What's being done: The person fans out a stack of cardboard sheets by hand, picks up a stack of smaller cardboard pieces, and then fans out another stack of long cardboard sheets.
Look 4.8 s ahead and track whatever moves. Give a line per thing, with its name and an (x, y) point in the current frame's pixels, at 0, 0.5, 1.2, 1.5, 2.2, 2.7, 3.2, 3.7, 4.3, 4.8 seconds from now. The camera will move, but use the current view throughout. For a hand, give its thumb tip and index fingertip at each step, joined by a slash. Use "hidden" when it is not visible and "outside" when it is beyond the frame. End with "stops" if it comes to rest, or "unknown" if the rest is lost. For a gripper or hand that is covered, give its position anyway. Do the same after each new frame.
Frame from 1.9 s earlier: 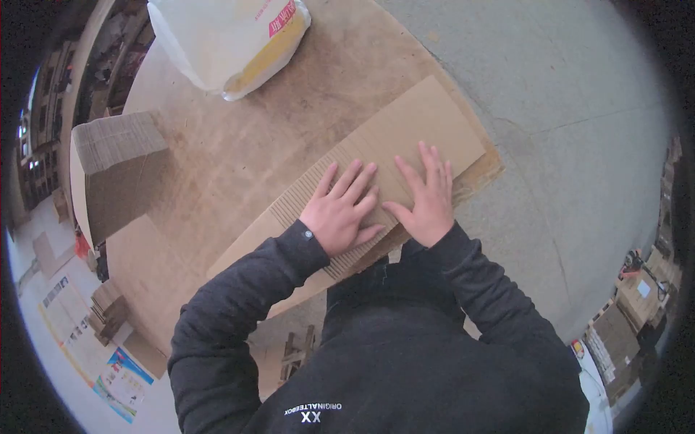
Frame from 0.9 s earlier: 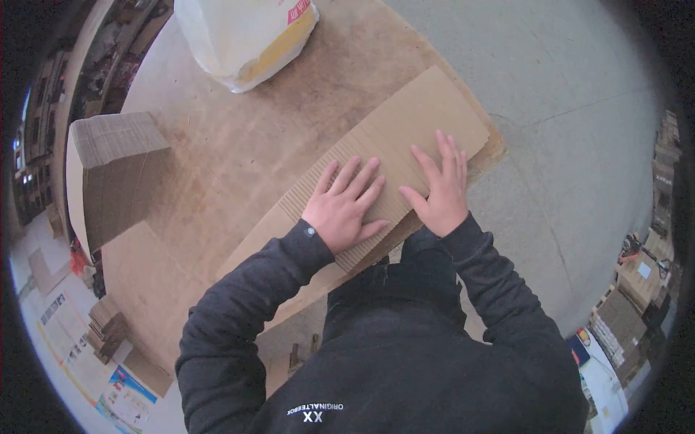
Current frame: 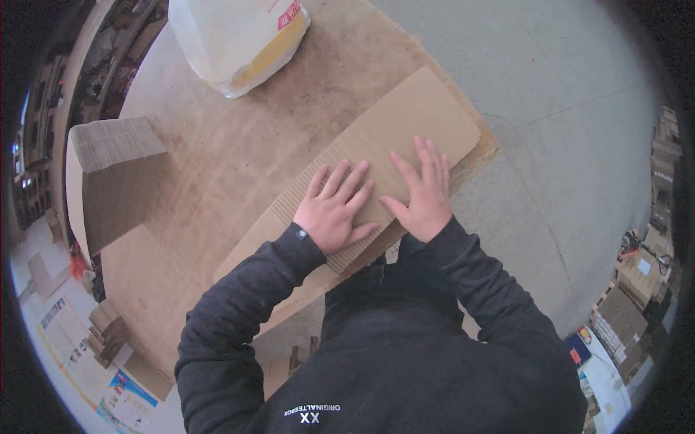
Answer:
stack of long cardboard sheets: (351, 187) (347, 194) (345, 195) (342, 196) (342, 197) (338, 198) (335, 200) (332, 203) (328, 207) (322, 211)
left hand: (379, 225)/(370, 183) (375, 233)/(366, 186) (371, 236)/(362, 193) (368, 237)/(358, 195) (364, 247)/(354, 200) (359, 248)/(350, 203) (356, 249)/(343, 209) (353, 251)/(339, 211) (348, 256)/(335, 213) (340, 259)/(330, 218)
right hand: (387, 196)/(393, 153) (387, 196)/(392, 159) (381, 204)/(385, 164) (381, 203)/(385, 164) (374, 210)/(373, 175) (374, 209)/(375, 173) (369, 215)/(367, 178) (363, 221)/(357, 186) (357, 226)/(350, 191) (354, 226)/(345, 192)

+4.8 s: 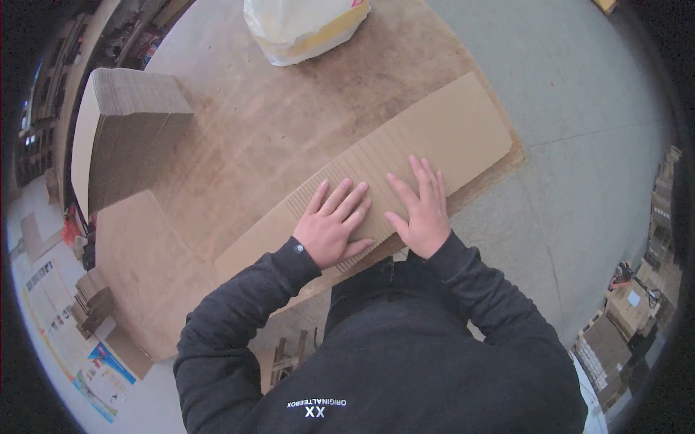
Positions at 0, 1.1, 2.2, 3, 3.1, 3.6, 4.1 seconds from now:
stack of long cardboard sheets: (365, 191) (384, 204) (349, 214) (363, 212) (362, 210) (361, 205) (353, 209)
left hand: (374, 244)/(369, 201) (355, 231)/(354, 181) (316, 188)/(338, 156) (360, 258)/(366, 212) (361, 256)/(367, 210) (357, 255)/(363, 212) (353, 258)/(356, 216)
right hand: (390, 213)/(389, 176) (414, 257)/(442, 227) (366, 241)/(399, 238) (385, 232)/(396, 244) (386, 231)/(397, 245) (387, 229)/(397, 242) (379, 234)/(393, 241)

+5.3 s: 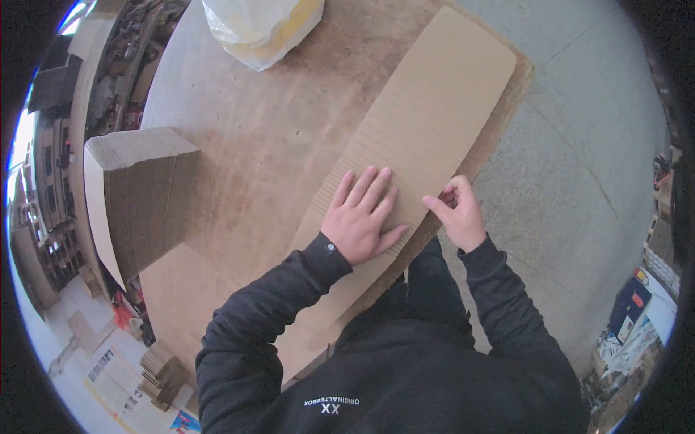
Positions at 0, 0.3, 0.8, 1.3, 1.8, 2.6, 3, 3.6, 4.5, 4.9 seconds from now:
stack of long cardboard sheets: (389, 182) (387, 185) (385, 188) (383, 191) (380, 193) (375, 202) (372, 205) (393, 175) (417, 142) (412, 143)
left hand: (406, 227)/(393, 192) (409, 236)/(395, 193) (402, 245)/(390, 201) (399, 246)/(387, 205) (396, 249)/(383, 210) (389, 260)/(374, 217) (383, 264)/(371, 219) stops
right hand: (426, 198)/(445, 196) (422, 208)/(442, 200) (420, 206)/(441, 200) (415, 213)/(438, 200) (410, 219)/(434, 208) (405, 227)/(428, 213) (403, 227)/(427, 212) (509, 83)/(511, 87) (522, 52)/(504, 56) (483, 110)/(471, 97)

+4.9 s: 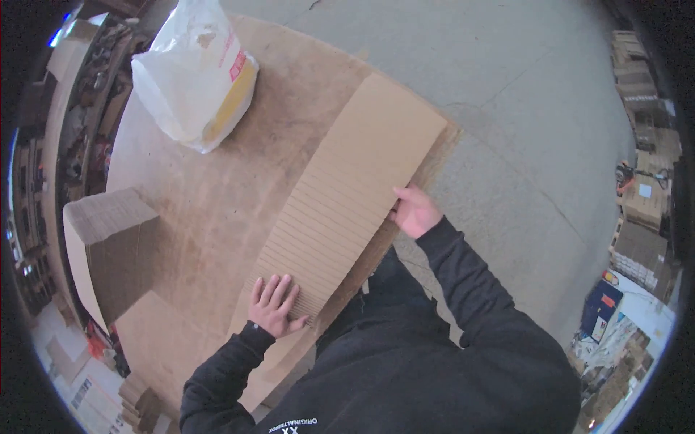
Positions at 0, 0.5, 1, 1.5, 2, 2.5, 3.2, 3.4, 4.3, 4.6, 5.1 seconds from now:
stack of long cardboard sheets: (329, 222) (332, 218) (348, 195) (377, 147) (390, 137) (401, 120) (403, 115) (395, 123) (382, 140) stops
left hand: (309, 318)/(297, 284) (311, 317)/(300, 282) (326, 297)/(317, 258) (359, 250)/(347, 208) (364, 239)/(350, 190) (428, 23)/(401, 22) (406, 23)/(387, 28) (351, 50)/(344, 46) (326, 250)/(313, 257) (330, 251)/(313, 256) (332, 250)/(313, 255)
right hand: (396, 188)/(388, 172) (385, 191)/(388, 167) (407, 160)/(406, 143) (436, 110)/(434, 96) (459, 94)/(457, 93) (463, 79)/(464, 82) (469, 67)/(463, 68) (468, 77)/(459, 76) (432, 109)/(436, 109) (432, 111)/(428, 109) (433, 122)/(423, 102)

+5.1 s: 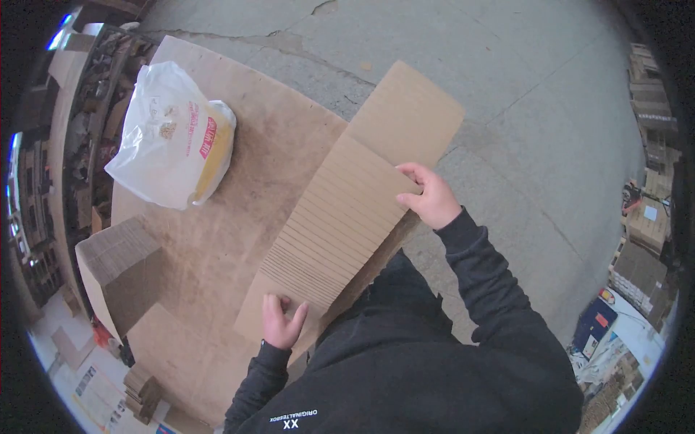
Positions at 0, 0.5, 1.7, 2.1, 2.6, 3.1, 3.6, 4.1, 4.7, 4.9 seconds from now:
stack of long cardboard sheets: (345, 209) (346, 209) (346, 208) (346, 207) (344, 211) (307, 255) (305, 278) stops
left hand: (302, 304)/(287, 304) (304, 305)/(288, 305) (304, 304)/(288, 306) (305, 303)/(289, 304) (307, 299)/(288, 302) (300, 321)/(287, 305) (269, 288)/(262, 251) (270, 292)/(268, 253) (276, 284)/(280, 245) (277, 286)/(279, 245)
right hand: (398, 197)/(392, 172) (401, 194)/(394, 169) (390, 191)/(404, 190) (392, 190)/(404, 188) (396, 194)/(409, 190) (340, 289)/(349, 286) (316, 305)/(332, 287) (317, 305)/(327, 287) (326, 291)/(344, 273) (324, 293)/(342, 274)

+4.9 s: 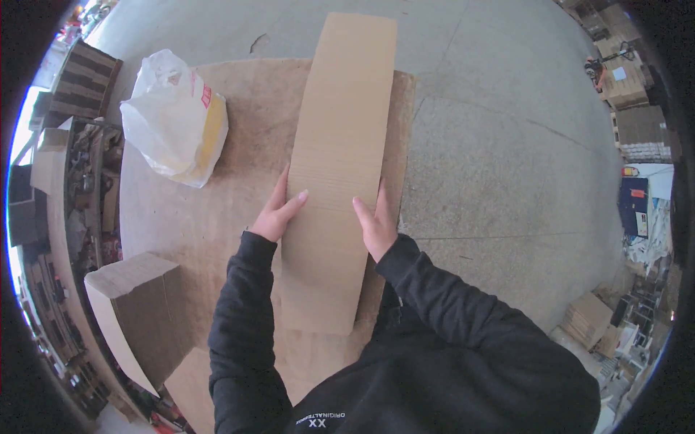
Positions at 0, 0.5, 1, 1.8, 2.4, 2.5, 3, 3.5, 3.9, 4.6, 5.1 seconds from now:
stack of long cardboard sheets: (335, 182) (338, 170) (340, 158) (342, 161) (338, 162) (337, 163) (335, 167) (334, 170) (334, 171) (331, 177) (329, 184)
left hand: (306, 189)/(296, 162) (303, 135)/(299, 118) (317, 125)/(303, 107) (371, 209)/(345, 178) (371, 205)/(343, 173) (371, 206)/(344, 174) (370, 209)/(343, 176) (367, 212)/(342, 187) (366, 214)/(342, 190) (366, 222)/(341, 196) (363, 231)/(340, 203)
right hand: (361, 197)/(371, 175) (378, 139)/(397, 133) (370, 134)/(393, 128) (376, 171)/(385, 170) (374, 172)/(383, 171) (374, 172)/(383, 170) (372, 181)/(381, 172) (372, 182)/(381, 172) (369, 190)/(380, 172) (366, 198)/(381, 177) (365, 198)/(379, 180)

